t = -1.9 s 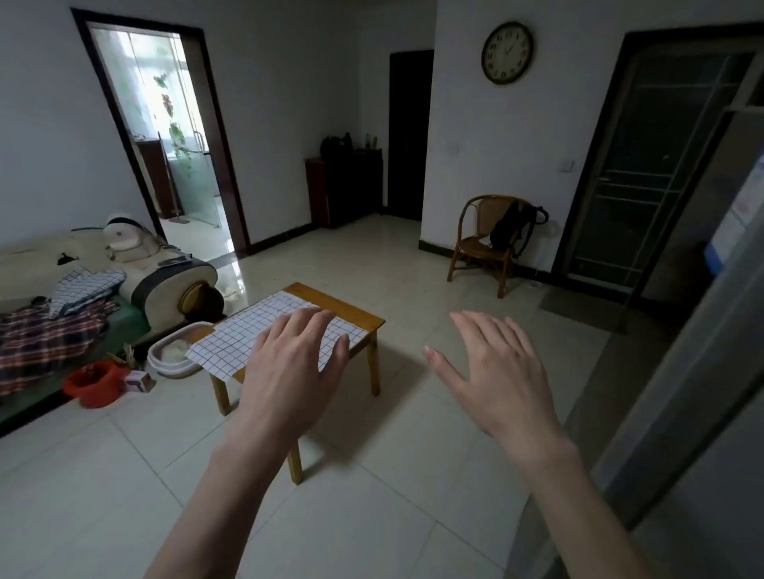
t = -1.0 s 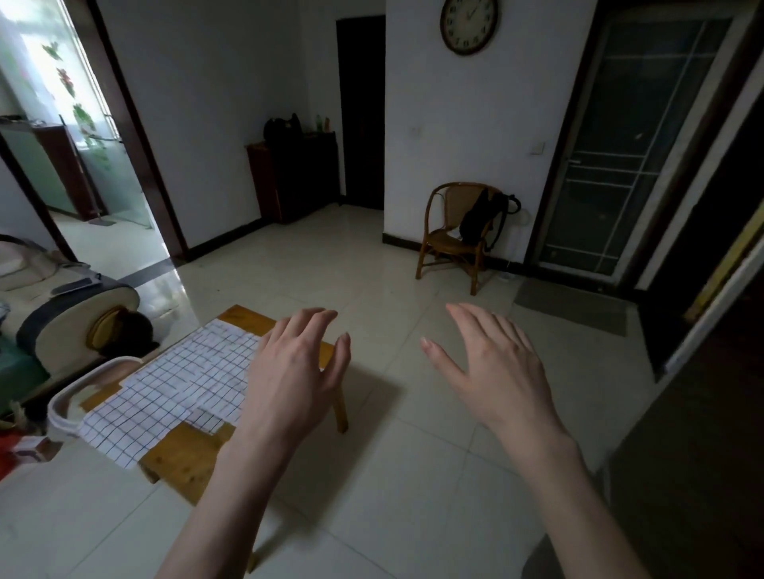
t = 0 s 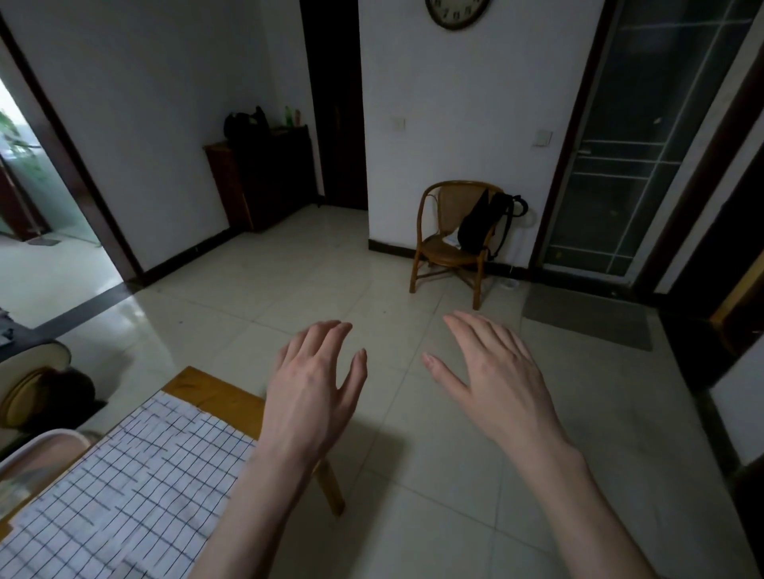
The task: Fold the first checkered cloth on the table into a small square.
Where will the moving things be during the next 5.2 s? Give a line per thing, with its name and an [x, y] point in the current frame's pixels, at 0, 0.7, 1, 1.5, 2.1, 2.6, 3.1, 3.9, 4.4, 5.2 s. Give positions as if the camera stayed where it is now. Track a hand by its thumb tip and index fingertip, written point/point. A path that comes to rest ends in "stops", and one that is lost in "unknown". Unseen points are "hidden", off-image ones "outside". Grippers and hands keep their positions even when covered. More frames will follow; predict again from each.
left hand: [361, 352]/[347, 327] [374, 224]/[360, 219] [352, 206]/[341, 203] [319, 175]/[310, 173] [289, 173]/[275, 172] [270, 183]/[254, 184] [237, 216]/[219, 221] [189, 282]/[169, 296] [161, 313]/[144, 330] [191, 397]/[190, 421]
right hand: [429, 353]/[450, 319] [409, 224]/[415, 210] [386, 198]/[393, 190] [338, 170]/[343, 161] [312, 168]/[313, 166] [287, 176]/[281, 175] [245, 203]/[231, 203] [185, 263]/[158, 264] [149, 292]/[116, 300] [171, 375]/[142, 394]

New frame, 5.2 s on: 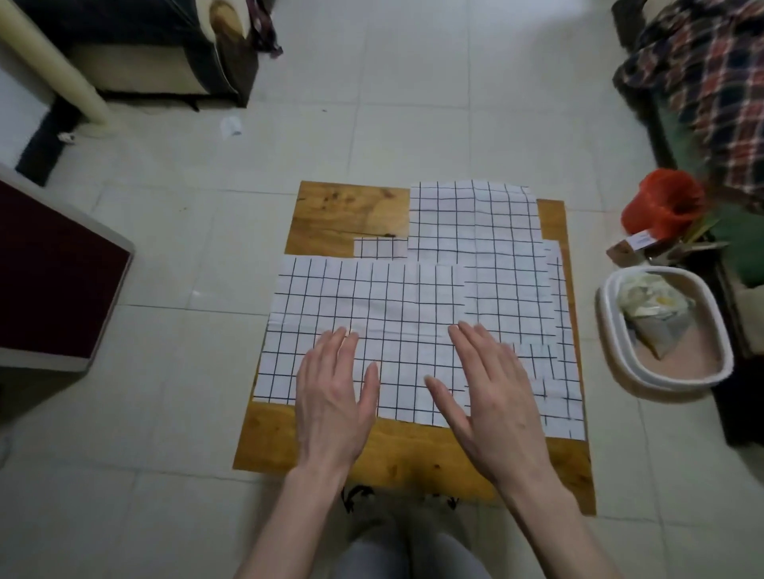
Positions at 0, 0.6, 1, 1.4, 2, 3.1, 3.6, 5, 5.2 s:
white checkered cloth: [364, 334] [364, 334] [364, 334] [364, 334] [366, 339] [366, 346] [374, 327] [383, 327] [382, 329]
left hand: [371, 364]/[352, 334] [363, 361]/[352, 343] [376, 365]/[359, 345] [375, 364]/[358, 346] [361, 362]/[353, 333] [337, 358]/[339, 347] [339, 332]/[337, 323] [318, 391]/[329, 369] [317, 400]/[328, 375]
right hand: [429, 377]/[455, 328] [392, 360]/[403, 331] [382, 349]/[388, 323] [385, 351]/[395, 326] [386, 372]/[395, 345] [404, 337]/[405, 338] [424, 312]/[427, 310] [474, 378]/[462, 357] [477, 378]/[463, 358]

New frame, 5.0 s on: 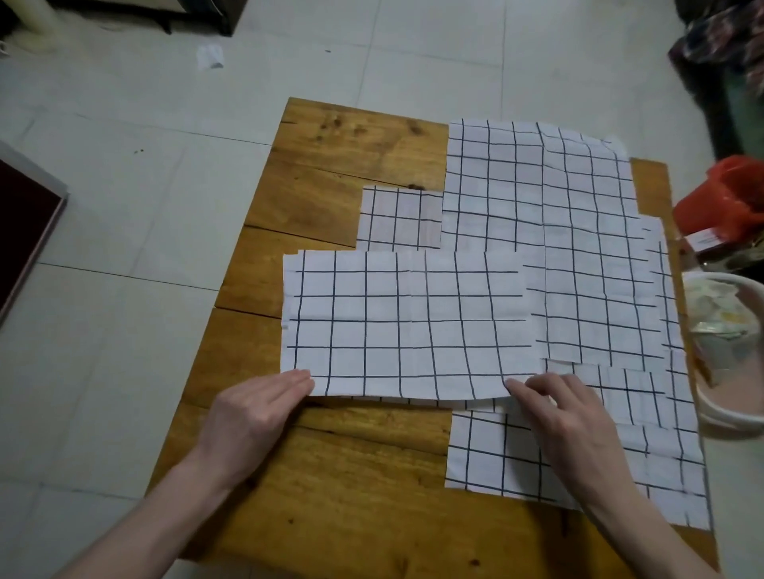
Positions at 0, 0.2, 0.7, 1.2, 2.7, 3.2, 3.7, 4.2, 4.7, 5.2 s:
white checkered cloth: [408, 326] [406, 328] [394, 328] [393, 327] [380, 329] [387, 325] [389, 325] [408, 338] [361, 346] [345, 347]
left hand: [288, 420]/[309, 386] [285, 433]/[306, 394] [307, 439]/[303, 392] [375, 443]/[361, 382] [322, 464]/[313, 405] [361, 455]/[347, 395] [409, 435]/[392, 383] [427, 457]/[410, 399] [373, 440]/[348, 380] [317, 439]/[287, 379]
right hand: [538, 415]/[523, 382] [543, 417]/[523, 383] [482, 406]/[483, 363] [418, 422]/[425, 368] [480, 423]/[495, 370] [502, 383]/[533, 352] [493, 369]/[526, 355] [521, 366]/[523, 361] [399, 393]/[401, 350] [313, 413]/[307, 377]

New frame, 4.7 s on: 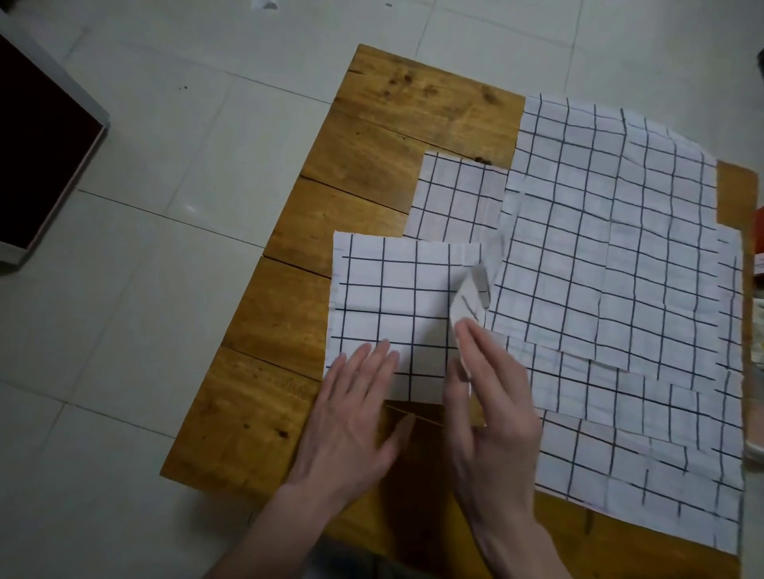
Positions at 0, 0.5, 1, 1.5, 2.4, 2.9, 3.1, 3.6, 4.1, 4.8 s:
white checkered cloth: [418, 316] [397, 316] [389, 316] [391, 314] [433, 293] [424, 296] [425, 295] [422, 295] [425, 296] [424, 310]
left hand: [410, 412]/[390, 349] [354, 402]/[330, 338] [355, 413]/[352, 360] [410, 438]/[402, 387] [412, 399]/[403, 343] [391, 400]/[385, 349] [381, 396]/[379, 349] [363, 399]/[360, 350] [423, 399]/[419, 351] [438, 413]/[425, 365]
right hand: [458, 370]/[464, 326] [355, 376]/[351, 340] [424, 329]/[412, 293] [447, 294]/[446, 264] [426, 386]/[437, 337] [419, 403]/[430, 347] [447, 400]/[461, 346] [472, 393]/[490, 343] [498, 355]/[518, 343] [493, 344]/[507, 325]

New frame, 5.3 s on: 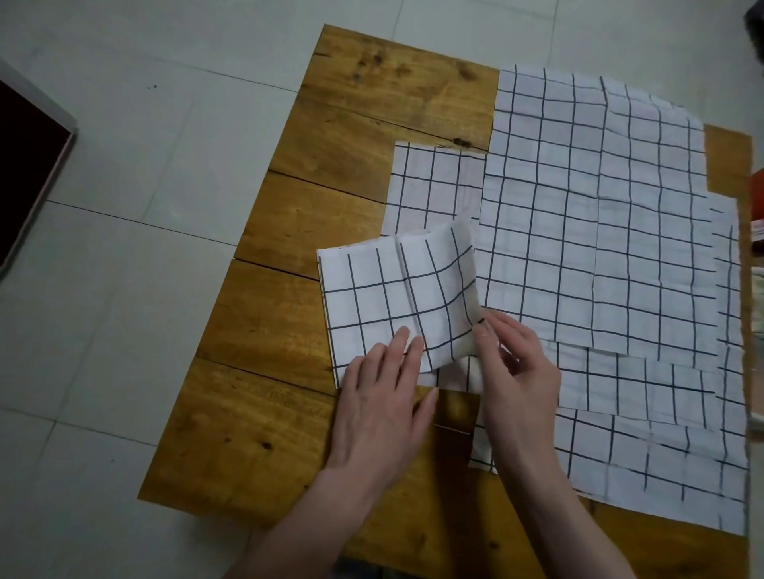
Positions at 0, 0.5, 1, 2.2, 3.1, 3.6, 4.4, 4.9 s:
white checkered cloth: [403, 303] [365, 295] [356, 312] [395, 311] [401, 312] [401, 311] [405, 309] [420, 336]
left hand: [431, 386]/[412, 339] [346, 383]/[319, 331] [334, 409]/[338, 357] [385, 410]/[373, 358] [371, 403]/[376, 355] [383, 384]/[382, 351] [364, 360]/[387, 346] [393, 341]/[399, 330]
right hand: [481, 328]/[476, 310] [366, 366]/[364, 331] [370, 375]/[366, 326] [400, 390]/[399, 340] [453, 393]/[467, 337] [456, 383]/[469, 333] [464, 365]/[469, 342] [448, 318]/[458, 272]

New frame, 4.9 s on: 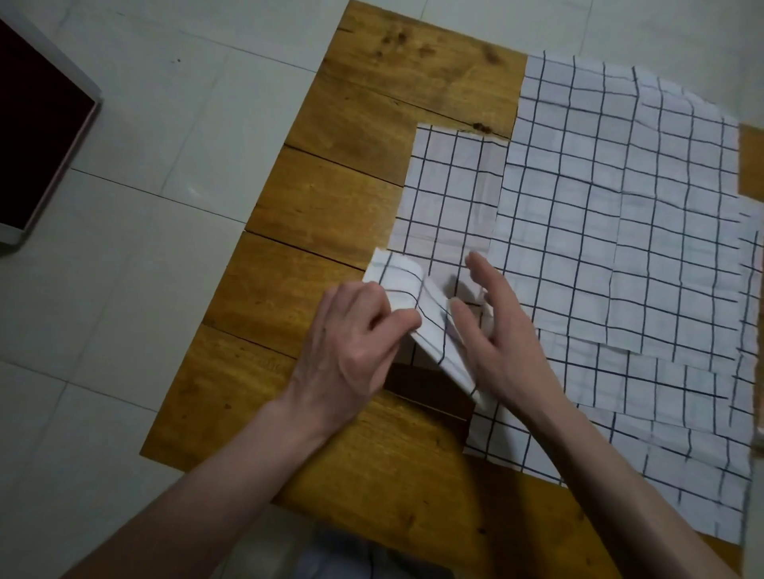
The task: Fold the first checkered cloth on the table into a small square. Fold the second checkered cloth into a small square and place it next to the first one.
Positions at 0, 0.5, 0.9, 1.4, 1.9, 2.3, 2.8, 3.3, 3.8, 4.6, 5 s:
white checkered cloth: [424, 316] [424, 334] [410, 344] [327, 364] [266, 390] [265, 383] [264, 383] [248, 367] [248, 367] [248, 367] hidden
left hand: [397, 319]/[403, 309] [381, 301]/[391, 269] [364, 313]/[369, 314] [275, 329]/[280, 315] [205, 360]/[212, 350] [199, 352]/[207, 338] [194, 358]/[202, 338] [288, 369]/[303, 329] [455, 357]/[454, 307] [596, 236]/[584, 204] [596, 193]/[596, 169]
right hand: [454, 302]/[467, 256] [446, 289]/[436, 281] [430, 306]/[433, 315] [345, 356]/[354, 352] [279, 385]/[279, 385] [277, 382]/[286, 375] [274, 380]/[306, 360] [339, 386]/[377, 347] [541, 393]/[570, 349] [698, 270]/[723, 241] [688, 225]/[705, 200]

